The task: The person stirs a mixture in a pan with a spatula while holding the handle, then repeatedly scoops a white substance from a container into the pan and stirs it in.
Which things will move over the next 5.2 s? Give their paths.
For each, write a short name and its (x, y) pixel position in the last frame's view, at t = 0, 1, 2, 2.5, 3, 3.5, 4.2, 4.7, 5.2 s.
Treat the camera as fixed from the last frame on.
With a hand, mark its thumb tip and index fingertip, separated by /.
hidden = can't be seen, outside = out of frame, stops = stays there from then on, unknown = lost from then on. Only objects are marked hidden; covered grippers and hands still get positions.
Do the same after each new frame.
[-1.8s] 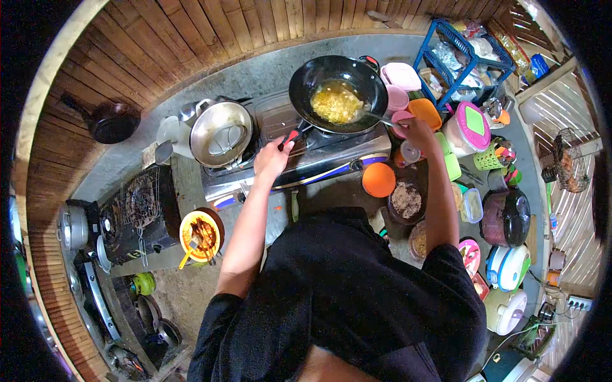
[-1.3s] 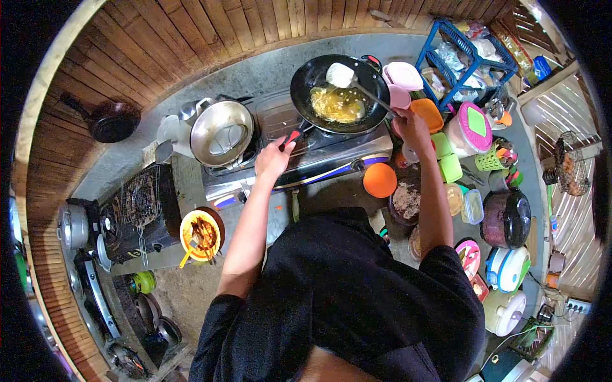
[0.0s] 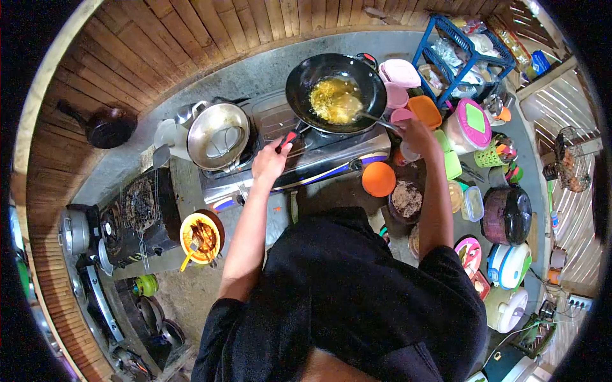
metal spatula: (370, 117) (344, 105) (352, 98) (359, 102) (369, 91) (350, 118) (377, 116) (368, 88) (349, 110)
right hand: (398, 126)/(396, 126) (375, 120)/(373, 116) (384, 117)/(380, 114) (382, 114)/(381, 111) (395, 111)/(391, 105) (387, 131)/(381, 126) (407, 126)/(405, 123) (394, 115)/(394, 108) (377, 125)/(375, 121)

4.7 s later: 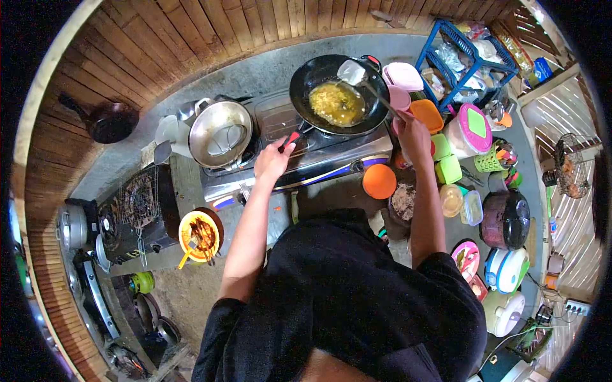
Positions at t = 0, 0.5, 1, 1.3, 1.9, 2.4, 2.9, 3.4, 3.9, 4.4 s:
metal spatula: (372, 91) (353, 111) (375, 94) (365, 100) (381, 99) (351, 118) (378, 101) (364, 100) (361, 124) (371, 89)
right hand: (398, 118)/(397, 111) (380, 128)/(378, 123) (397, 120)/(396, 115) (387, 118)/(387, 115) (403, 122)/(402, 116) (383, 135)/(381, 130) (396, 121)/(398, 117) (392, 124)/(389, 116) (393, 132)/(392, 131) (393, 109)/(392, 101)

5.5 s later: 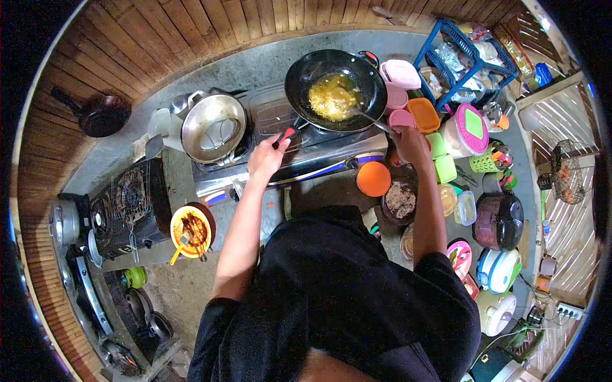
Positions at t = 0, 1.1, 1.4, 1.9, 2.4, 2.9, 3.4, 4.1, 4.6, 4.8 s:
metal spatula: (368, 117) (347, 103) (376, 121) (341, 96) (370, 88) (367, 84) (355, 117) (362, 108) (372, 94) (380, 106)
right hand: (396, 129)/(396, 125) (381, 124)/(380, 117) (419, 140)/(411, 130) (363, 117)/(362, 114) (391, 104)/(393, 103) (397, 106)/(395, 101) (386, 131)/(383, 128) (386, 128)/(383, 120) (394, 122)/(393, 115) (405, 124)/(404, 121)

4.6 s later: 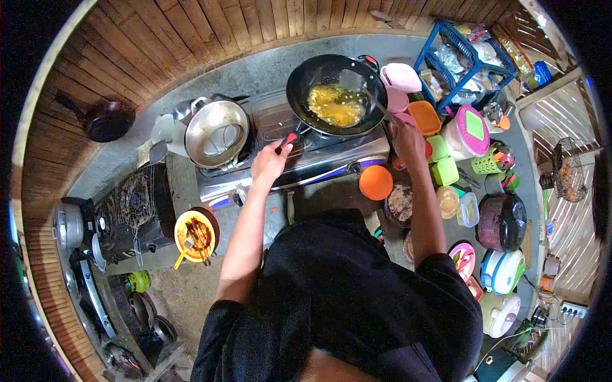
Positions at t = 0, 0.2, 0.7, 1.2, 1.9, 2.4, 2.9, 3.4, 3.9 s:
metal spatula: (372, 98) (381, 110) (371, 92) (347, 110) (370, 120) (372, 91) (346, 109) (378, 108) (349, 105)
right hand: (395, 126)/(393, 118) (406, 127)/(404, 124) (395, 119)/(392, 111) (374, 125)/(372, 125) (398, 131)/(398, 127) (391, 114)/(390, 108) (375, 127)/(372, 120) (405, 127)/(402, 119) (379, 127)/(374, 120)

